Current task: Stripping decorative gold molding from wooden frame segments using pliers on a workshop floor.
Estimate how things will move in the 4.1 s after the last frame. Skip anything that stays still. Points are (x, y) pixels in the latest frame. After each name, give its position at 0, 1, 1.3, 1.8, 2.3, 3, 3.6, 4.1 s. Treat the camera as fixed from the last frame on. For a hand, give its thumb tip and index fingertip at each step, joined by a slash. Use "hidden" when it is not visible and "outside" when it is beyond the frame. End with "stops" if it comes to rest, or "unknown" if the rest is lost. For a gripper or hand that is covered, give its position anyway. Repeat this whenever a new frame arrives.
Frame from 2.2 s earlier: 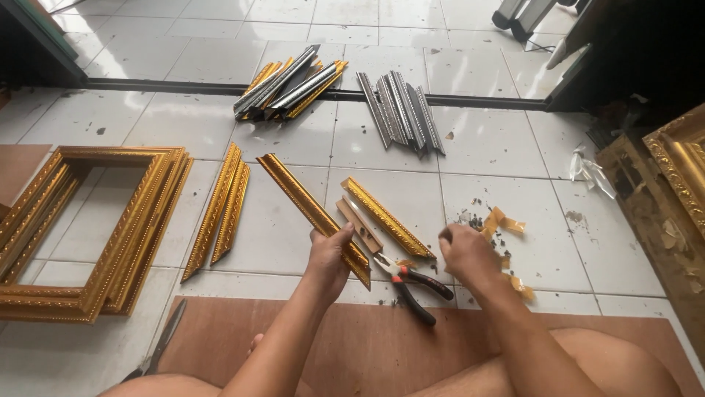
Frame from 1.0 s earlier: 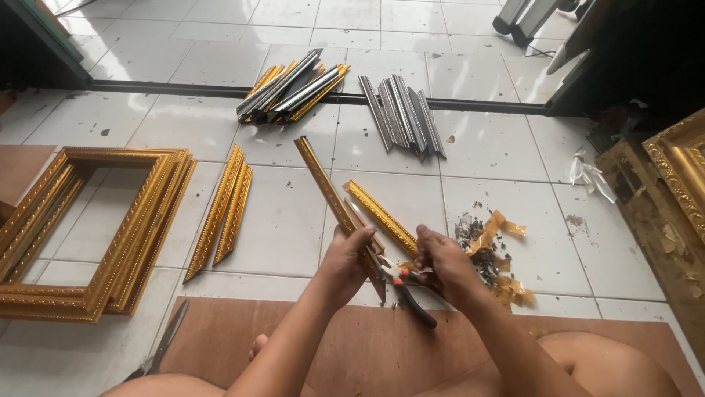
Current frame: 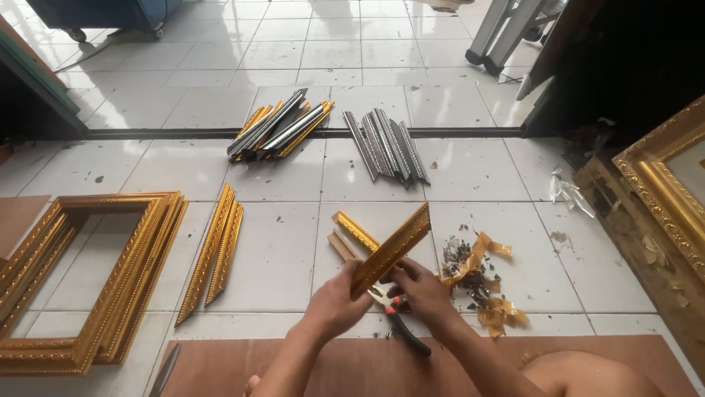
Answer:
long gold frame molding segment: (363, 278) (327, 290) (326, 292) (332, 290) (327, 288) (318, 290) (350, 288) (323, 264)
black and orange pliers: (398, 312) (413, 272) (407, 271) (409, 269) (406, 268) (403, 279) (381, 281) (386, 269)
left hand: (365, 297)/(366, 270) (355, 282)/(350, 258) (358, 284)/(353, 259) (363, 284)/(357, 256) (358, 286)/(356, 252) (342, 284)/(333, 263) (374, 297)/(368, 273) (353, 269)/(337, 252)
right hand: (389, 263)/(380, 263) (412, 271)/(404, 286) (406, 273)/(399, 286) (406, 275)/(409, 293) (401, 280)/(404, 286) (400, 303)/(393, 292) (371, 296)/(363, 281) (393, 293)/(381, 286)

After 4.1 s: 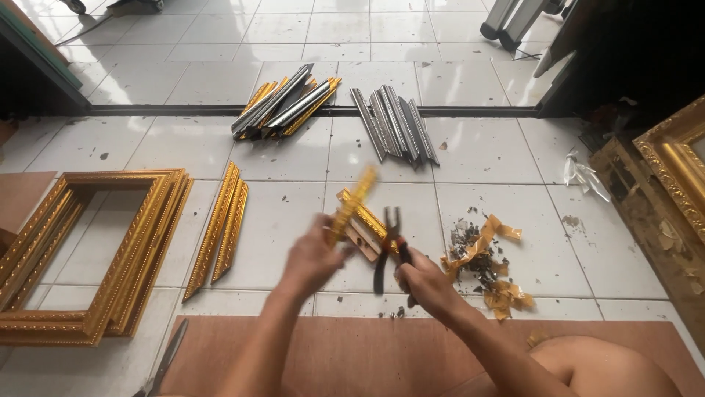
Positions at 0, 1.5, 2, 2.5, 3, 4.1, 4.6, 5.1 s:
long gold frame molding segment: (328, 243) (320, 272) (320, 271) (327, 275) (327, 276) (326, 284) (325, 281) (339, 280)
black and orange pliers: (392, 249) (394, 251) (400, 249) (397, 251) (405, 251) (400, 264) (393, 300) (399, 300)
left hand: (358, 248)/(342, 231) (361, 251)/(345, 244) (362, 248)/(345, 248) (371, 252)/(354, 248) (372, 255)/(354, 243) (364, 255)/(357, 262) (362, 247)/(354, 258) (372, 256)/(366, 263)
right hand: (398, 273)/(386, 266) (389, 259)/(388, 261) (399, 251)/(387, 254) (395, 247)/(388, 248) (392, 264)/(393, 264) (397, 265)/(385, 268) (390, 285)/(393, 289) (415, 240)/(413, 238)

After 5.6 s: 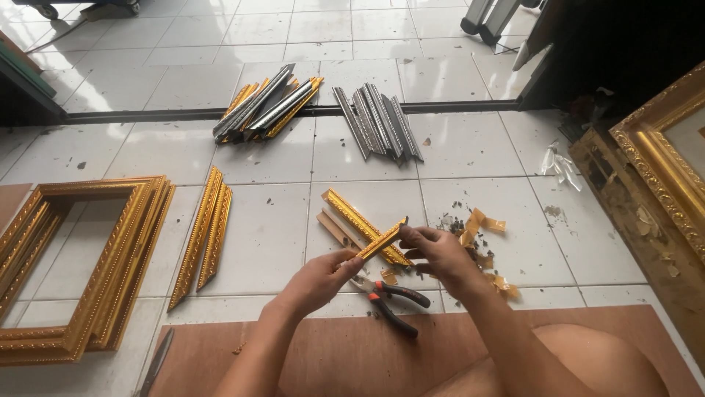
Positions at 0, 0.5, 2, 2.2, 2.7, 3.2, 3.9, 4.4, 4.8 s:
long gold frame molding segment: (327, 281) (332, 277) (330, 281) (318, 290) (296, 292) (312, 287) (312, 287) (326, 271) (320, 264)
black and orange pliers: (387, 298) (387, 298) (387, 298) (387, 298) (381, 289) (393, 243) (388, 247) stops
left hand: (366, 254)/(360, 255) (350, 238)/(356, 270) (367, 247)/(354, 272) (360, 243)/(354, 281) (323, 238)/(321, 267) (337, 253)/(334, 259) (338, 254)/(336, 255) (339, 235)/(347, 238) (334, 223)/(346, 252)
right hand: (398, 226)/(399, 237) (399, 235)/(394, 242) (393, 227)/(391, 231) (396, 234)/(396, 240) (386, 305)/(388, 300) (394, 251)/(400, 251) (378, 254)/(394, 259) (399, 226)/(390, 250) (397, 233)/(385, 253)

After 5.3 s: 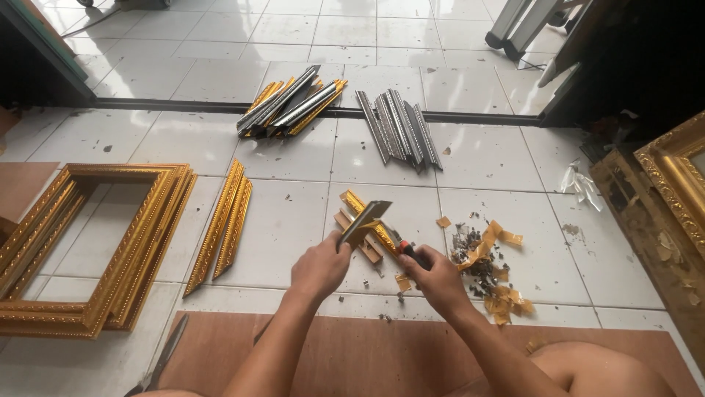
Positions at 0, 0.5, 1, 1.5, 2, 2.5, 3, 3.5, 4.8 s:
long gold frame molding segment: (322, 272) (307, 270) (294, 242) (348, 286) (260, 228) (269, 223) (314, 229) (319, 236) (319, 238)
black and orange pliers: (412, 253) (400, 278) (413, 280) (398, 297) stops
long strip of tan tape: hidden hidden hidden hidden (362, 245) (460, 219) (471, 241) (472, 243) (476, 238)
left hand: (347, 246)/(341, 239) (329, 239)/(328, 237) (301, 220)/(312, 223) (371, 251)/(370, 250) (229, 211)/(223, 210) (238, 206)/(248, 197) (289, 212)/(295, 195) (296, 216)/(302, 201) (290, 222)/(296, 212)
right hand: (400, 258)/(406, 267) (399, 302)/(400, 295) (401, 297)/(410, 293) (392, 257)/(408, 233) (414, 241)/(414, 244) (504, 237)/(491, 220) (490, 246)/(493, 241) (496, 248)/(489, 240) (501, 239)/(505, 251)

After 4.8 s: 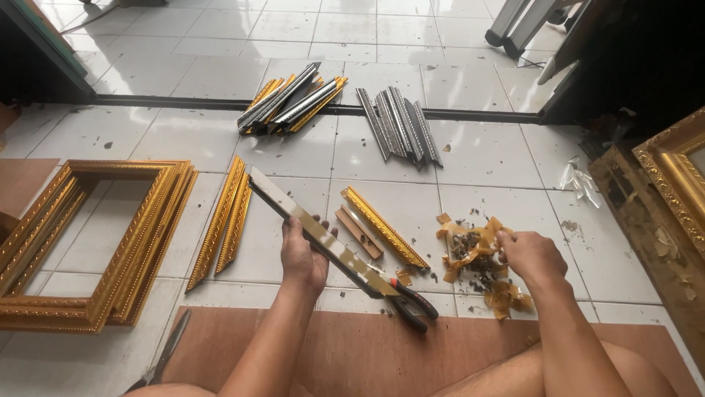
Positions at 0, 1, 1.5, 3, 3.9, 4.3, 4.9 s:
long gold frame molding segment: (321, 236) (316, 230) (313, 227) (291, 236) (279, 208) (279, 213) (266, 217)
black and orange pliers: (401, 296) (401, 296) (401, 296) (393, 292) (399, 263) (408, 265) (418, 254)
left hand: (291, 219)/(297, 210) (293, 218)/(302, 208) (290, 219)/(297, 207) (343, 228)/(341, 228) (346, 214)/(336, 208) (341, 217)/(329, 213) (324, 219)/(318, 218)
right hand: (501, 236)/(505, 249) (503, 234)/(500, 224) (500, 238)/(505, 219) (395, 316)/(401, 295) (395, 253)/(387, 271) (410, 268)/(410, 280) (412, 275)/(410, 263)

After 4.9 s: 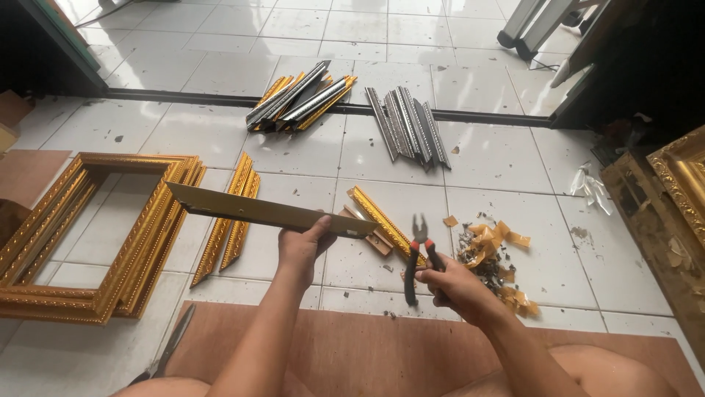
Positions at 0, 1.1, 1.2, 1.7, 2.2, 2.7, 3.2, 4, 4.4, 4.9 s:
long gold frame molding segment: (271, 213) (300, 206) (296, 207) (296, 209) (290, 216) (287, 233) (296, 229) (304, 232) (301, 230) (290, 232)
black and orange pliers: (422, 255) (397, 288) (401, 286) (402, 277) (401, 266) (398, 265) (390, 269) (398, 260) (399, 257) (400, 247)
left hand: (329, 217)/(323, 216) (350, 219)/(352, 214) (347, 219)/(349, 214) (347, 218)/(350, 210) (343, 212)/(338, 207) (349, 218)/(342, 215) (342, 214)/(337, 212) (347, 219)/(348, 220) (351, 219)/(347, 215) (354, 215)/(341, 214)
right hand: (416, 276)/(414, 263) (398, 289)/(384, 287) (404, 290)/(387, 286) (403, 274)/(393, 279) (382, 274)/(393, 286) (386, 272)/(384, 268) (386, 272)/(377, 268) (388, 279)/(400, 270) (390, 267)/(381, 257) (398, 276)/(402, 250)

